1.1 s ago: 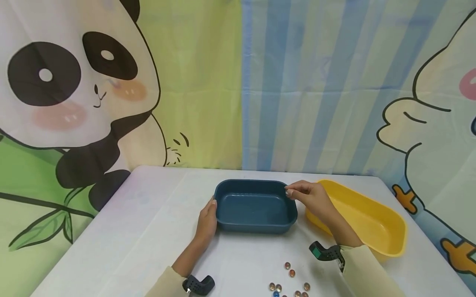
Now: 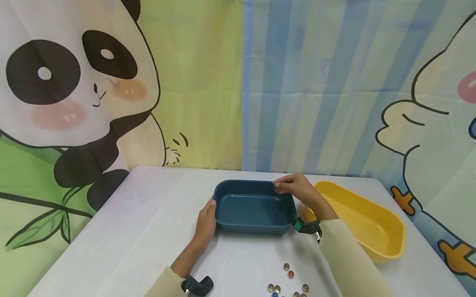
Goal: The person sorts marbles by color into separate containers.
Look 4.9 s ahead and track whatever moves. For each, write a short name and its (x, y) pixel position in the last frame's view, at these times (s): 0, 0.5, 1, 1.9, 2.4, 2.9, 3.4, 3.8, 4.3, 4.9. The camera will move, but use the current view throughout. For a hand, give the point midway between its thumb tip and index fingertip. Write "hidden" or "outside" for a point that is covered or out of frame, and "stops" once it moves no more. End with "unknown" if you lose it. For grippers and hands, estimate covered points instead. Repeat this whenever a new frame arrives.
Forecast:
blue glass marble: (276, 188) (271, 187) (259, 193) (229, 208) stops
right hand: (274, 185) (270, 185) (270, 183) (259, 197) (265, 248) (279, 284) (275, 292) (268, 296) outside (264, 296)

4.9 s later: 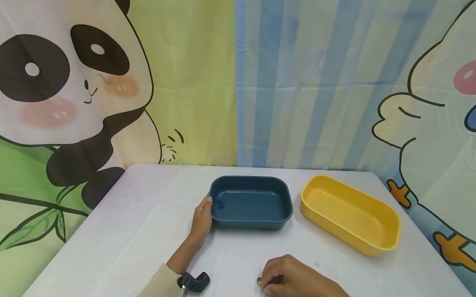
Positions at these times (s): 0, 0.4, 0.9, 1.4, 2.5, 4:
right hand: (260, 292) (268, 272) (278, 234) (281, 207) (266, 191) (258, 194)

